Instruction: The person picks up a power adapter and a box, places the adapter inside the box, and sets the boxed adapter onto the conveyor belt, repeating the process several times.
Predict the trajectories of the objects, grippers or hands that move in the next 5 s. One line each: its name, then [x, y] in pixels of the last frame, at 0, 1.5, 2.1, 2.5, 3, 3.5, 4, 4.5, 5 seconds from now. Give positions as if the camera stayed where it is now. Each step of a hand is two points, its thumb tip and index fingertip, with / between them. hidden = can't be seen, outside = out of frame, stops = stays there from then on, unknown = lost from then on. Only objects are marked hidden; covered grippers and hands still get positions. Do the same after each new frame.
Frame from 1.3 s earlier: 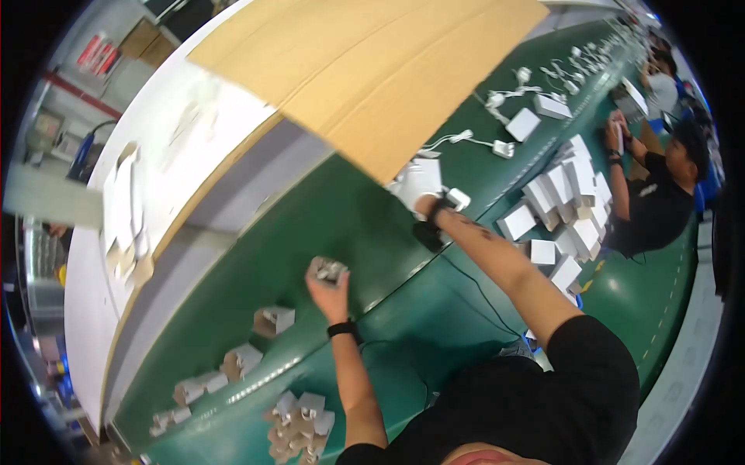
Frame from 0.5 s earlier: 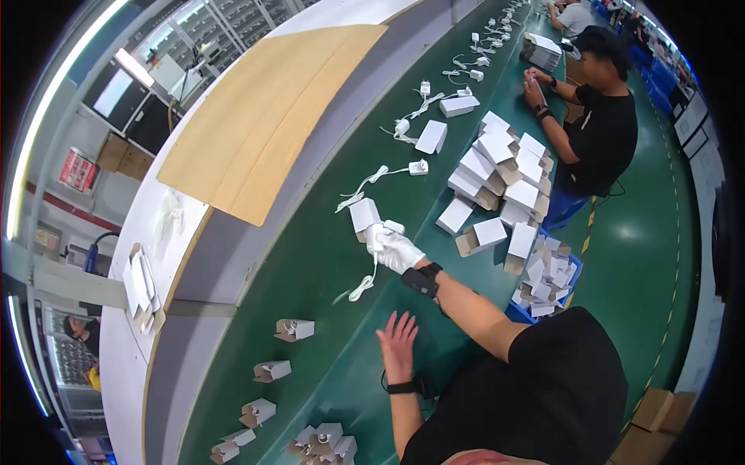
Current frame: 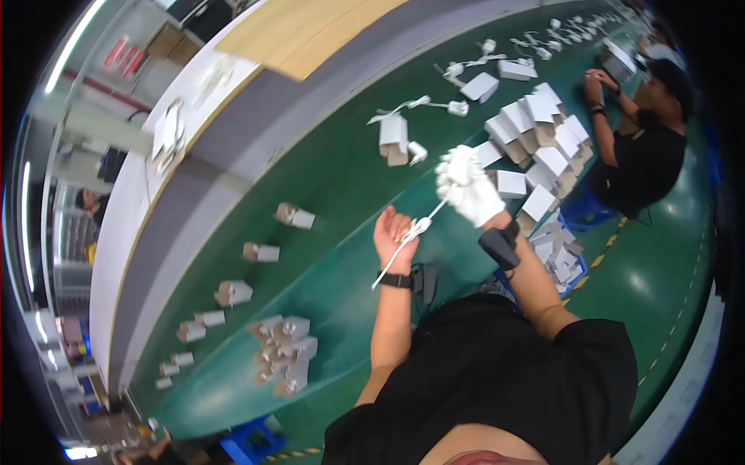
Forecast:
small white carton: [393, 138] [376, 169] [387, 200] [409, 232] [404, 235] [352, 205] [302, 218] stops
white power adapter with cable: [448, 180] [448, 196] [440, 223] [430, 231] [411, 235] [357, 218] hidden hidden hidden
white power adapter with cable: [417, 152] [417, 152] [417, 152] [417, 152] [417, 152] [417, 152] [371, 194] [435, 227] [438, 209]
left hand: [383, 210]/[385, 214] [367, 165]/[386, 154] [372, 217]/[378, 187] [400, 243]/[412, 212] [414, 254]/[409, 220] [371, 224]/[348, 210] [347, 245]/[343, 240] [396, 219]/[401, 203] [429, 207]/[404, 183]
right hand: [465, 165]/[438, 152] [461, 185]/[433, 195] [463, 201]/[430, 218] [440, 228]/[429, 228] [421, 240]/[417, 234] [396, 199]/[392, 195] [381, 200]/[380, 191] [434, 240]/[429, 229] [444, 214]/[435, 192]

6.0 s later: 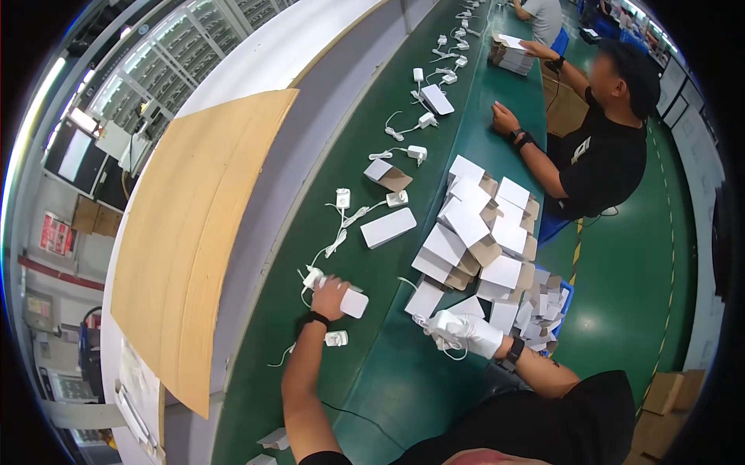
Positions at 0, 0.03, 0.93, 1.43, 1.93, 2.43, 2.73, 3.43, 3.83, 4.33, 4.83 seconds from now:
small white carton: [350, 302] [348, 305] outside [388, 449] [369, 437] [293, 422] [275, 459] stops
small white carton: [388, 227] [388, 227] [388, 227] [388, 227] [388, 227] [388, 227] [388, 227] [388, 227] [388, 227] [365, 291] [389, 443]
white power adapter with cable: [446, 328] [444, 329] [430, 443] [396, 459] [370, 435] [287, 428] [283, 447] stops
white power adapter with cable: [336, 338] [336, 338] [336, 338] [336, 338] [336, 338] [317, 362] [321, 415] [406, 436] [398, 392] [475, 342] [420, 404]
left hand: [344, 302]/[356, 282] [344, 305]/[353, 284] [412, 437]/[394, 414] [416, 431]/[387, 411] [403, 422]/[376, 404] [310, 413]/[287, 413] [349, 436]/[363, 418] [371, 412]/[383, 400] [383, 374]/[390, 349] [375, 296]/[354, 262] [411, 413]/[390, 374]
right hand: [449, 331]/[433, 323] [451, 330]/[431, 324] [439, 408]/[421, 413] [400, 435]/[394, 425] [399, 421]/[387, 415] [326, 365]/[322, 349] [327, 403]/[328, 397] [412, 420]/[397, 417] [407, 397]/[400, 384] [490, 333]/[452, 321] [440, 394]/[418, 389]

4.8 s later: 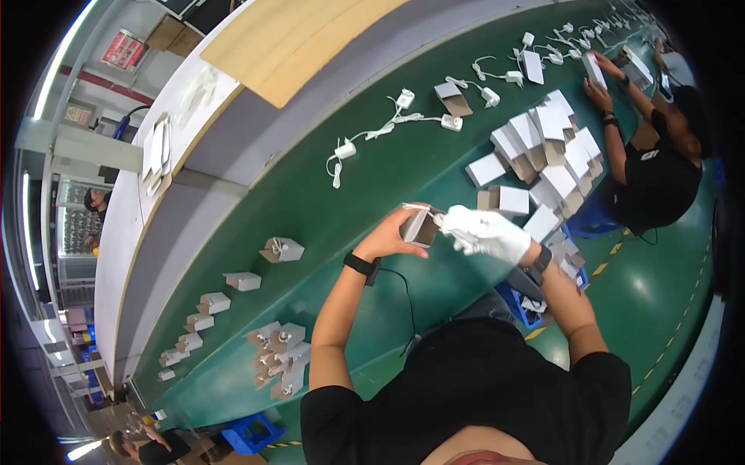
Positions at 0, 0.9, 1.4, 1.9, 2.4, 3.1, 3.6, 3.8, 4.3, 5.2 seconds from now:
small white carton: [419, 227] [350, 254] [239, 222] [239, 222] [239, 222] [279, 247] [281, 261] stops
white power adapter with cable: [454, 223] [395, 244] [299, 231] [299, 231] hidden hidden hidden hidden hidden hidden
white power adapter with cable: [345, 150] [345, 150] [329, 162] [300, 191] [284, 228] [296, 225] [426, 234] [479, 211] [520, 235] [500, 221]
left hand: [425, 256]/[428, 207] [404, 262]/[389, 233] [313, 238]/[285, 238] [300, 253]/[298, 249] [292, 254]/[289, 246] [283, 252]/[284, 246] [363, 239]/[383, 225] [422, 216]/[441, 214] [500, 196]/[505, 191] [423, 237]/[423, 211]
right hand: [475, 225]/[451, 223] [397, 251]/[394, 247] [346, 164]/[338, 147] [306, 190]/[307, 179] [300, 242]/[280, 233] [304, 229]/[301, 220] [423, 231]/[424, 221] [497, 195]/[481, 196] [513, 253]/[515, 232] [496, 226]/[488, 214]

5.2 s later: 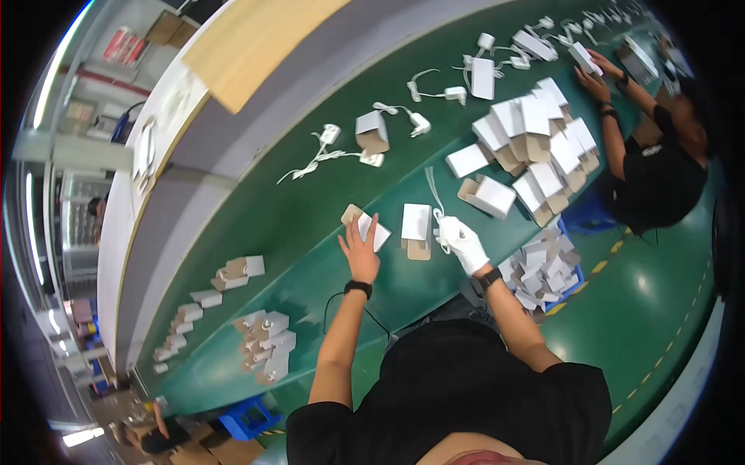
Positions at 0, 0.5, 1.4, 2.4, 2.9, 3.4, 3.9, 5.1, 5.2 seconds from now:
small white carton: [367, 228] [359, 229] [368, 249] [242, 269] stops
small white carton: [371, 131] [371, 131] [371, 131] [371, 131] [371, 131] [371, 131] [364, 166] [261, 247] [261, 247]
white power adapter with cable: [447, 230] [421, 245] [392, 238] [255, 243] [255, 243] hidden hidden hidden hidden
white power adapter with cable: [329, 134] [329, 134] [329, 134] [319, 151] [374, 221] [378, 197] [409, 184] [272, 239] [272, 239]
white power adapter with cable: [371, 158] [371, 158] [371, 158] [371, 158] [371, 158] [371, 158] [371, 158] [337, 197] [331, 194]
left hand: [375, 245]/[373, 220] [407, 240]/[409, 224] [365, 257]/[371, 223] [293, 267]/[271, 271] [358, 218]/[376, 200] [363, 186]/[363, 166] [353, 163]/[365, 150] [301, 248]/[276, 252] [311, 258]/[301, 261]
right hand: [445, 235]/[441, 222] [427, 256]/[422, 241] [391, 241]/[384, 238] [330, 157]/[329, 148] [379, 220]/[375, 217] [386, 208]/[387, 194] [413, 200]/[415, 186] [331, 200]/[335, 193] [323, 199]/[328, 194]

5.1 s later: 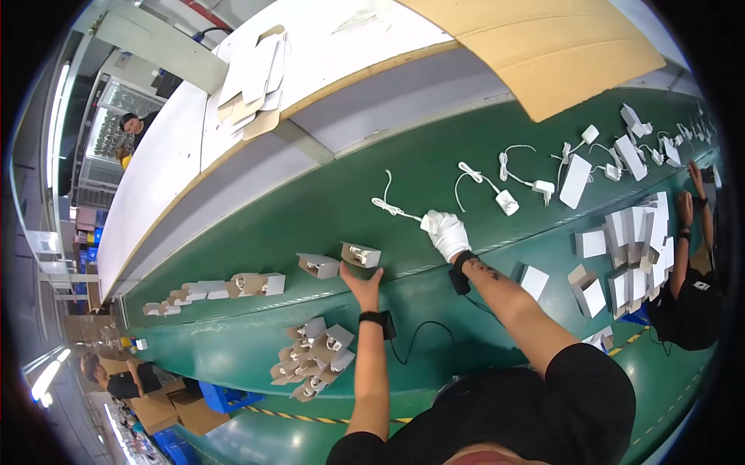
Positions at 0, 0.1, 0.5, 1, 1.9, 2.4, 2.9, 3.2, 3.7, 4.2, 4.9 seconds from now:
small white carton: [532, 282] [532, 282] [532, 282] [543, 298] [523, 311] [503, 287] [390, 276] stops
white power adapter with cable: [431, 223] [432, 222] [521, 299] [562, 330] [536, 314] [500, 281] [387, 268] [387, 268] [387, 268] hidden hidden
white power adapter with cable: [506, 202] [506, 202] [506, 202] [506, 202] [506, 202] [506, 202] [476, 210] [517, 301] [553, 355] [586, 328] [591, 332]
left hand: [375, 265]/[345, 260] [388, 283]/[370, 279] [443, 285]/[459, 275] [532, 288]/[539, 261] [509, 313]/[518, 289] [500, 288]/[494, 263] [406, 279]/[379, 273] [473, 277]/[496, 277] [533, 296]/[536, 303] [548, 309]/[543, 307] [583, 296]/[594, 299]
right hand: [427, 227]/[434, 221] [426, 226]/[433, 224] [501, 315]/[502, 310] [550, 334]/[551, 317] [533, 317]/[536, 305] [495, 290]/[493, 282] [470, 212]/[478, 211] [511, 313]/[514, 304] [550, 371]/[549, 351] [591, 317]/[583, 305] [578, 336]/[586, 318]

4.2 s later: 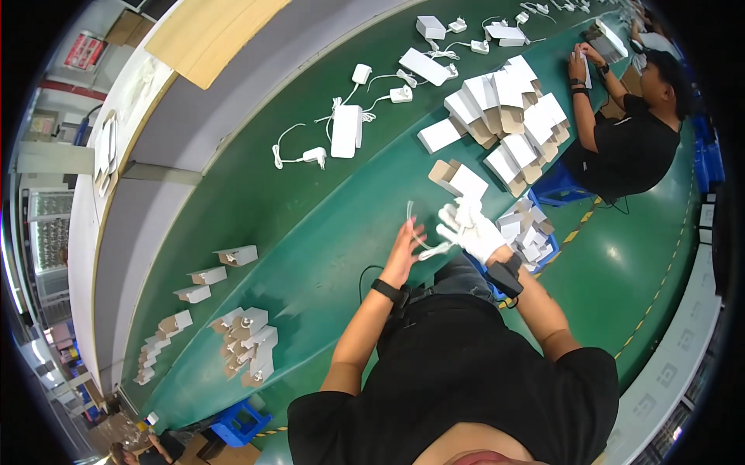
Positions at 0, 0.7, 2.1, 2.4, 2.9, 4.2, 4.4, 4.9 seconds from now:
small white carton: [459, 181] [459, 181] [384, 220] [363, 241] [303, 236] [228, 252] stops
white power adapter with cable: [459, 221] [459, 222] [418, 206] [381, 231] [305, 231] [228, 254] stops
white power adapter with cable: [314, 156] [314, 156] [314, 156] [314, 156] [314, 156] [325, 250] [329, 241] [341, 197]
left hand: [406, 221]/[415, 222] [437, 191]/[464, 189] [382, 235]/[366, 208] [374, 256]/[356, 226] [338, 240]/[309, 219] [309, 224]/[320, 209] [321, 205]/[329, 190] [328, 175]/[333, 161]
right hand: [468, 207]/[453, 200] [453, 232]/[455, 211] [436, 195]/[409, 201] [387, 246]/[376, 235] [317, 233]/[313, 229] [344, 257]/[337, 245] [341, 250]/[334, 237] [350, 211]/[345, 198]

